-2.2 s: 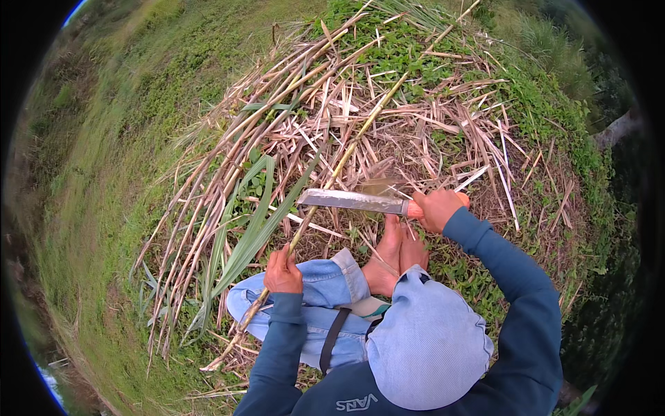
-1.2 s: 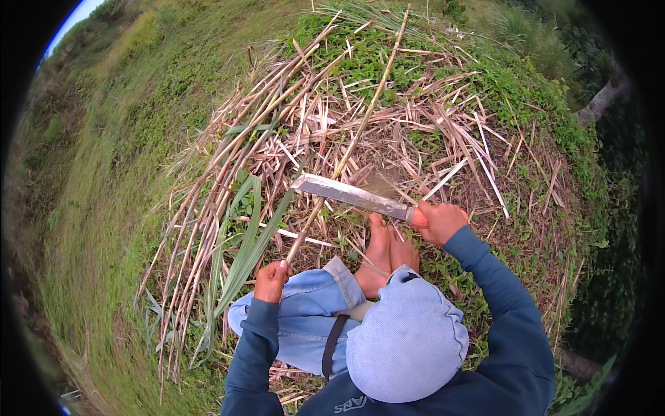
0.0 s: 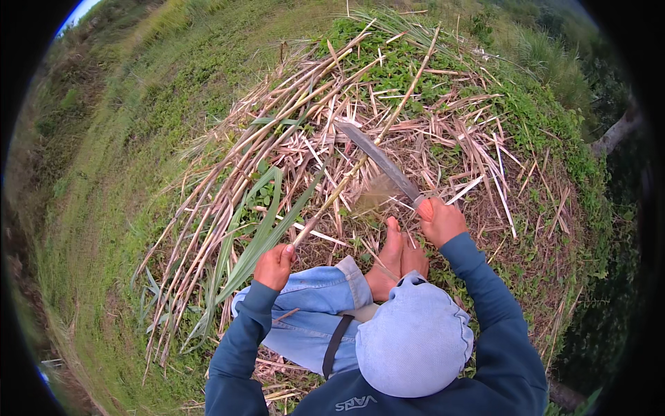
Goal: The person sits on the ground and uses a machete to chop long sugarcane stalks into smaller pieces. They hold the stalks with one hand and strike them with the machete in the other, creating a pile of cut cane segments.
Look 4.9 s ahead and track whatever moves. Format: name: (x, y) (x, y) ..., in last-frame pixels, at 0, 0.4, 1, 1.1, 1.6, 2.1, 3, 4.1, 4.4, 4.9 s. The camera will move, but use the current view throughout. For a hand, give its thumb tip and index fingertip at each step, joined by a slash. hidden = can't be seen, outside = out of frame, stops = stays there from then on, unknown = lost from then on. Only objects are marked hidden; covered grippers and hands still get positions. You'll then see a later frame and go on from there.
machete with orange handle: (391, 170) (385, 178) (437, 209) (418, 205) (339, 241) (377, 189) (358, 215) (359, 230) (350, 218) (387, 169)
yellowish sugarcane stalk: (344, 183) (329, 182) (303, 199) (296, 205) (309, 201) (328, 184) (342, 181) (344, 183) (341, 179) (348, 179)
left hand: (288, 247)/(288, 261) (309, 205)/(305, 210) (273, 262)/(254, 246) (268, 268)/(253, 258) (274, 263)/(267, 273) (285, 250)/(278, 256) (298, 260)/(295, 261) (293, 293)/(296, 310) (294, 289)/(297, 306) (300, 291)/(302, 310)
right hand: (423, 224)/(430, 213) (418, 226)/(424, 218) (442, 257)/(449, 250) (434, 256)/(440, 248) (397, 254)/(397, 237) (415, 223)/(423, 213) (411, 238)/(417, 230) (409, 229)/(410, 218) (401, 231)/(403, 218) (421, 200)/(425, 191)

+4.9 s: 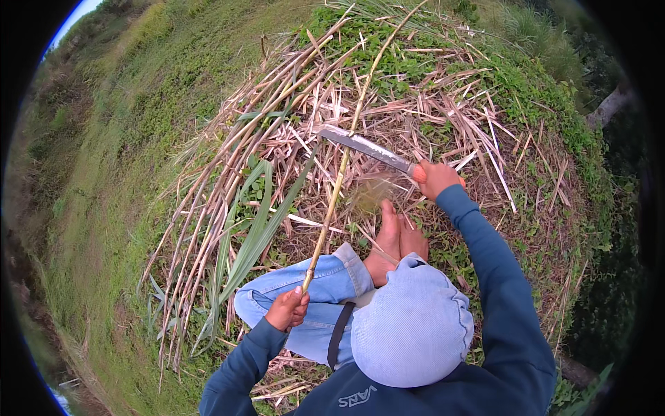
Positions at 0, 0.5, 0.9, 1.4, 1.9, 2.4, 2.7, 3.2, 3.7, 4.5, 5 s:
machete with orange handle: (382, 155) (380, 147) (423, 124) (350, 194) (354, 205) (395, 146) (347, 213) (376, 185) (368, 197) (446, 177) (432, 168)
yellowish sugarcane stalk: (343, 166) (341, 183) (337, 181) (314, 161) (336, 156) (327, 184) (324, 181) (341, 160) (340, 159) (274, 198) (300, 207)
left hand: (300, 283)/(302, 302) (311, 271)/(313, 292) (302, 281)/(304, 301) (277, 261)/(278, 267) (280, 288)/(281, 305) (279, 273)/(278, 293) (301, 226)/(304, 243) (317, 215)/(320, 224) (312, 222)/(317, 231) (254, 237)/(250, 239) (178, 362)/(169, 361)
right hand: (418, 185)/(423, 176) (417, 178)/(421, 170) (437, 158)/(442, 146) (397, 228)/(404, 219) (405, 213)/(405, 203) (419, 192)/(426, 184) (404, 235)/(409, 223) (418, 212)/(425, 202) (412, 213)/(417, 203) (454, 221)/(466, 215) (376, 139)/(366, 100)

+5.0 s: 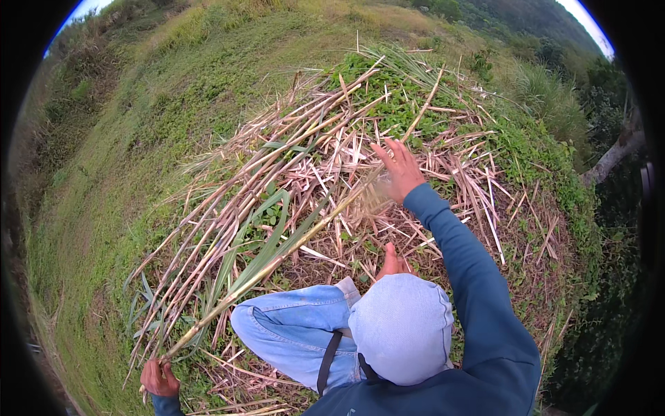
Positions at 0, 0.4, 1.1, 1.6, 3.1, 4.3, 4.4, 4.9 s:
yellowish sugarcane stalk: (306, 237) (268, 227) (155, 365) (158, 330) outside (201, 415) stops
left hand: (166, 363)/(157, 360) (129, 391)/(126, 394) (156, 343)/(165, 333) (164, 368)/(177, 340) (196, 403)/(200, 400) (238, 278)/(235, 273) (242, 272)/(239, 268) (244, 247)/(246, 246)
right hand: (382, 183)/(378, 148) (299, 211)/(298, 200) (378, 171)/(362, 141) (303, 220)/(307, 209) (283, 289)/(273, 276) (369, 243)/(367, 226) (374, 241)/(373, 225) (404, 224)/(404, 213)

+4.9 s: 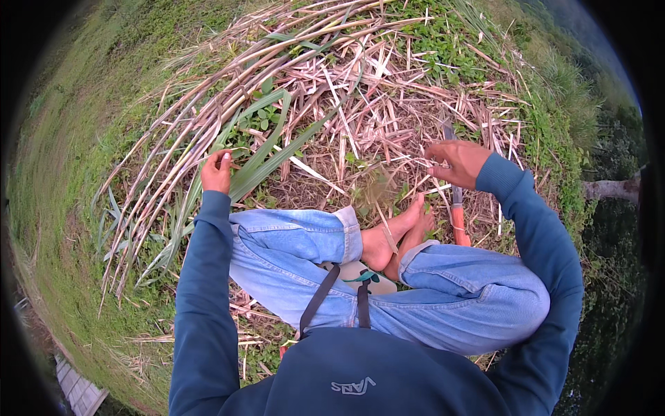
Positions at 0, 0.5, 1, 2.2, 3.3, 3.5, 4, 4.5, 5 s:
machete with orange handle: (456, 189) (456, 189) (456, 189) (456, 189) (450, 170) (453, 171) (463, 186) (429, 181) (464, 148)
sugarcane stalk with dry tan sheath: hidden (223, 123) (269, 96) (267, 146) (324, 138) (292, 160) (322, 155) (407, 155) (391, 160)
left hand: (225, 155)/(228, 153) (198, 155)/(191, 149) (193, 176)/(190, 171) (281, 147)/(267, 148) (338, 140)/(334, 130) (251, 180)/(248, 174) (290, 173)/(288, 176) (377, 178)/(378, 186) (346, 197)/(349, 204)
right hand: (433, 170)/(433, 156) (462, 193)/(464, 185) (460, 139)/(459, 129) (532, 70)/(538, 67) (447, 205)/(463, 197) (448, 211)/(462, 199) (457, 221)/(463, 222) (444, 218)/(454, 208) (462, 190)/(470, 186)

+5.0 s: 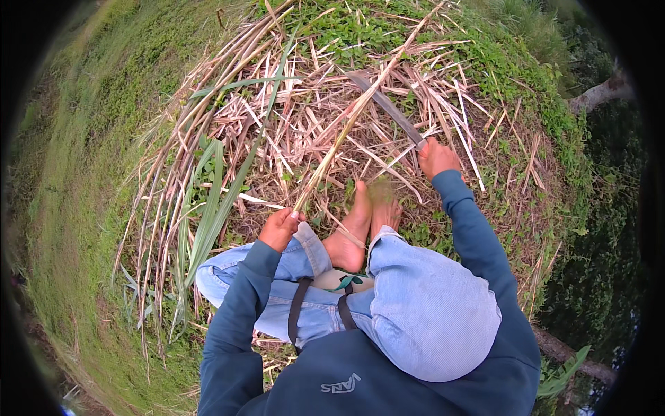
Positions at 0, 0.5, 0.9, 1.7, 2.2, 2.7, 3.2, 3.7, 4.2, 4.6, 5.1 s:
machete with orange handle: (398, 118) (397, 106) (364, 179) (403, 107) (350, 195) (401, 112) (383, 126) (358, 177) (380, 145) (349, 186) (370, 161)
sugarcane stalk with dry tan sheath: (326, 161) (312, 161) (333, 154) (317, 155) (314, 157) (310, 157) (311, 153) (314, 149) (311, 153) (320, 151) (308, 167)
left hand: (295, 212)/(302, 218) (267, 231)/(272, 239) (295, 203)/(302, 216) (249, 246)/(251, 261) (276, 224)/(275, 224) (256, 246)/(251, 238) (261, 234)/(257, 229) (262, 234)/(257, 225) (243, 257)/(240, 246) (272, 222)/(268, 218) (252, 257)/(248, 250)
right hand: (419, 159)/(426, 151) (421, 141)/(428, 132) (407, 200)/(411, 188) (426, 137)/(430, 131) (394, 199)/(398, 190) (420, 150)/(426, 143) (412, 157)/(419, 151) (404, 190)/(409, 178) (419, 155)/(424, 148) (395, 195)/(398, 185) (413, 165)/(416, 156)

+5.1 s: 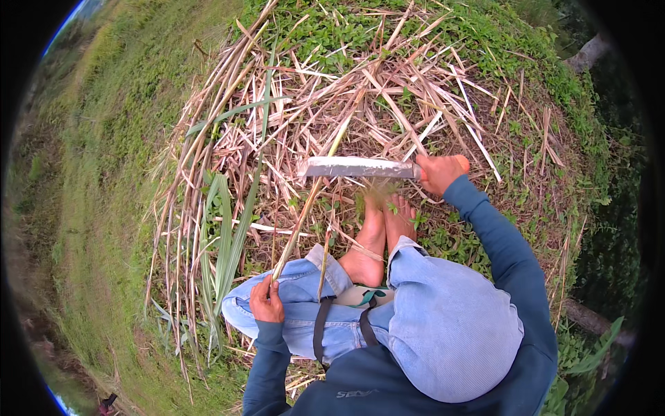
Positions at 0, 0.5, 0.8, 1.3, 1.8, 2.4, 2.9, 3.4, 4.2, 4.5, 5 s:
machete with orange handle: (379, 168) (385, 137) (408, 105) (369, 169) (405, 103) (368, 182) (352, 213) (399, 105) (377, 154) (366, 178) (368, 187)
sugarcane stalk with dry tan sheath: (316, 185) (313, 177) (315, 174) (328, 158) (317, 174) (317, 165) (307, 181) (313, 175) (314, 177) (318, 174) (321, 172)
left hand: (274, 283)/(269, 276) (253, 306)/(250, 300) (246, 304)/(240, 297) (284, 252)/(286, 247) (266, 287)/(263, 280) (258, 300)/(255, 292) (250, 306)/(246, 297) (246, 318)/(242, 310) (245, 325)/(253, 331) (251, 314)/(259, 321) (247, 319)/(254, 329)
right hand: (424, 166)/(426, 156) (423, 156)/(427, 147) (430, 138)/(436, 133) (413, 174)/(417, 164) (430, 146)/(436, 138) (414, 180)/(417, 170) (400, 199)/(402, 188) (427, 139)/(431, 130) (421, 155)/(426, 148) (411, 187)/(413, 176) (415, 184)/(416, 173)

